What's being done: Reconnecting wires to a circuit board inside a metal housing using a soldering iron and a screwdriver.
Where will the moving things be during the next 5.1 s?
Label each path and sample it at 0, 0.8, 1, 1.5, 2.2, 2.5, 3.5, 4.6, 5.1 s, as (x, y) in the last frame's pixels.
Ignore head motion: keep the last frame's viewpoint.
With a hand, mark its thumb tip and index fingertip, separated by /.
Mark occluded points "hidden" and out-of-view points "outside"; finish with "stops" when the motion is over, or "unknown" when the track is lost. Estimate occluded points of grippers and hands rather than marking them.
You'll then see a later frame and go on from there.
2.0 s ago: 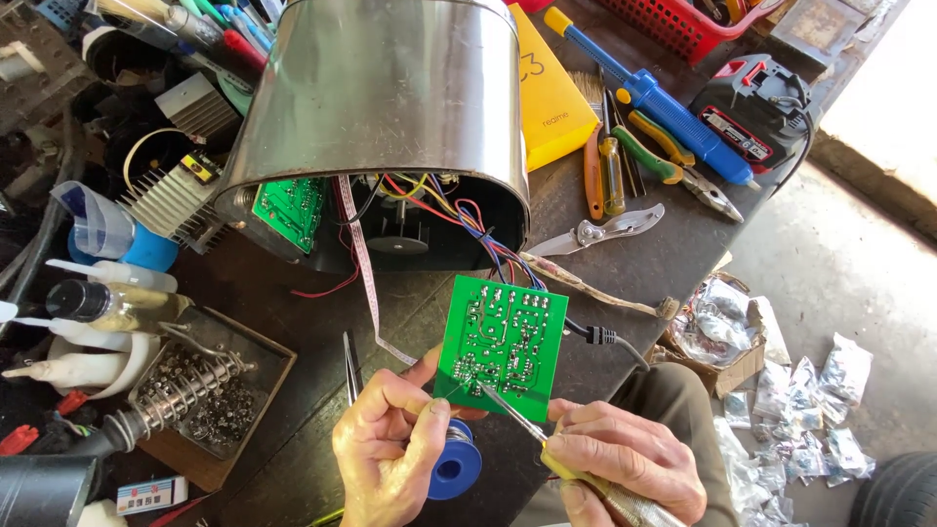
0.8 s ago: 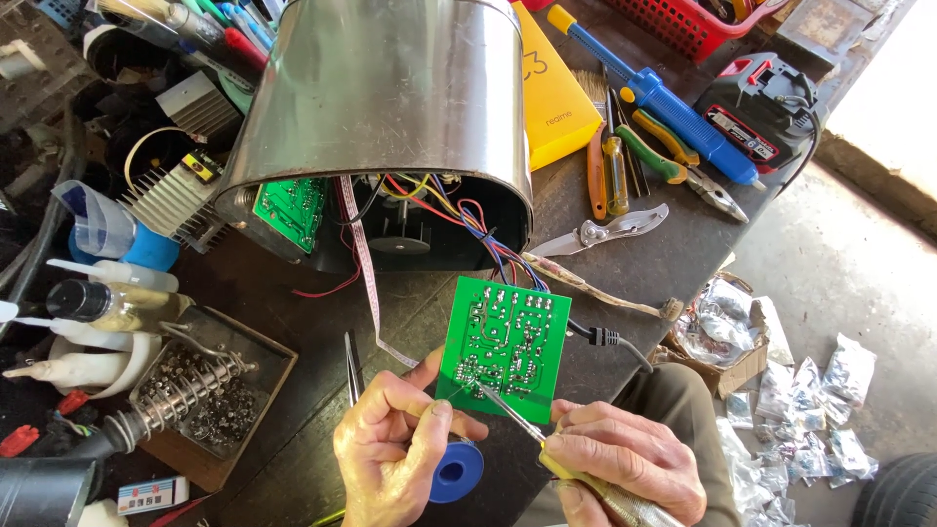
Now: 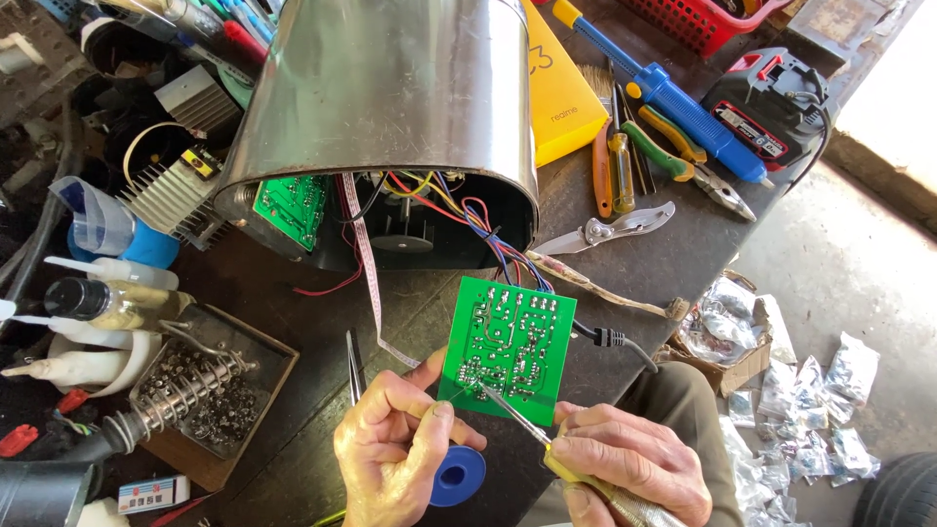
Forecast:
right hand: (570, 471)/(557, 440) (568, 471)/(559, 439) (567, 468)/(557, 439) (597, 482)/(579, 448) (583, 465)/(572, 439) (582, 460)/(570, 435) (576, 454)/(566, 433) stops

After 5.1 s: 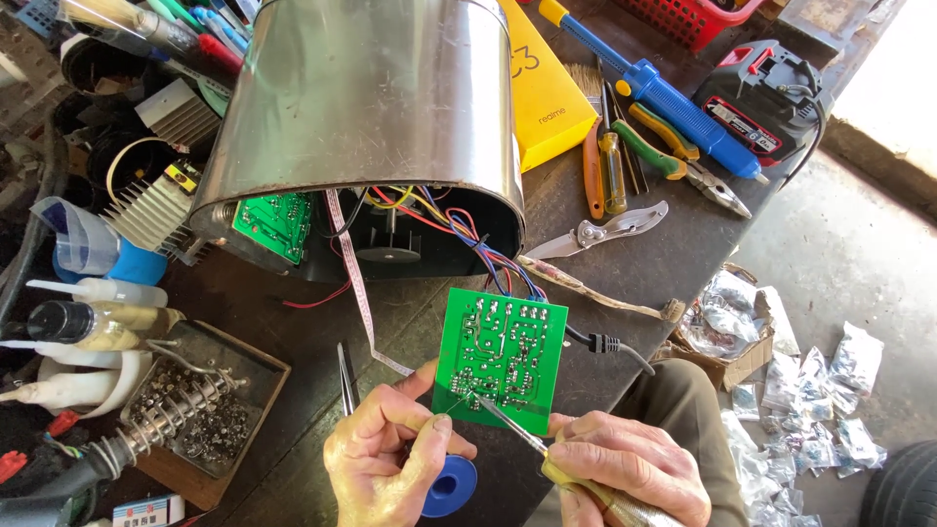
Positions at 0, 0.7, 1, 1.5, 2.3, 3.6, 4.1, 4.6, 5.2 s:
soldering iron with yellowish handle: (587, 487) (588, 487) (588, 489) (588, 487) (589, 484) (599, 440) (587, 436) (589, 426) (587, 422)
blue spool of solder wire: (445, 486) (445, 485) (445, 486) (445, 485) (444, 485) (436, 480) (416, 476) (412, 459) (415, 454)
left hand: (442, 419)/(437, 438) (443, 420)/(436, 437) (444, 418)/(435, 437) (444, 419)/(437, 436) (439, 418)/(433, 439) (444, 398)/(432, 411) (439, 391)/(433, 398) (438, 380)/(433, 385) (445, 381)/(440, 383)
right hand: (566, 469)/(555, 453) (564, 468)/(554, 448) (566, 470)/(555, 450) (565, 466)/(555, 449) (568, 468)/(555, 449) (592, 444)/(568, 412) (574, 439)/(556, 410) (578, 421)/(560, 399) (570, 411)/(555, 389)

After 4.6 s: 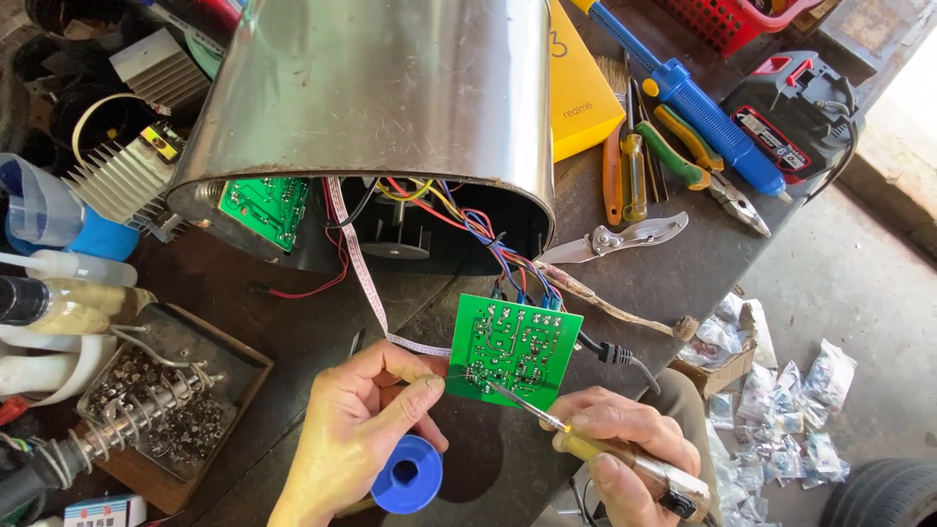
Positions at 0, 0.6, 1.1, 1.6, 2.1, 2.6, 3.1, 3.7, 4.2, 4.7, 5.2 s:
soldering iron with yellowish handle: (606, 454) (603, 448) (610, 455) (621, 460) (613, 453) (602, 442) (600, 440) (598, 442) (595, 441) (637, 455) (641, 451)
blue spool of solder wire: (406, 474) (409, 468) (413, 467) (408, 471) (415, 467) (421, 465) (423, 465) (422, 467) (420, 467) (406, 476) (325, 451)
left hand: (439, 388)/(432, 393) (446, 389)/(440, 391) (450, 387)/(442, 393) (448, 390)/(438, 395) (450, 389)/(439, 396) (454, 389)/(444, 395) (454, 388)/(442, 397) (453, 389)/(442, 398) (453, 390)/(441, 399) (435, 391)/(428, 397) (358, 372)/(354, 373)
right hand: (595, 449)/(575, 421) (585, 435)/(569, 408) (602, 453)/(585, 424) (602, 479)/(598, 438) (588, 454)/(588, 418) (570, 437)/(573, 408) (564, 438)/(569, 408) (559, 439)/(566, 406) (557, 441)/(563, 409) (622, 463)/(615, 425) (620, 457)/(642, 440)

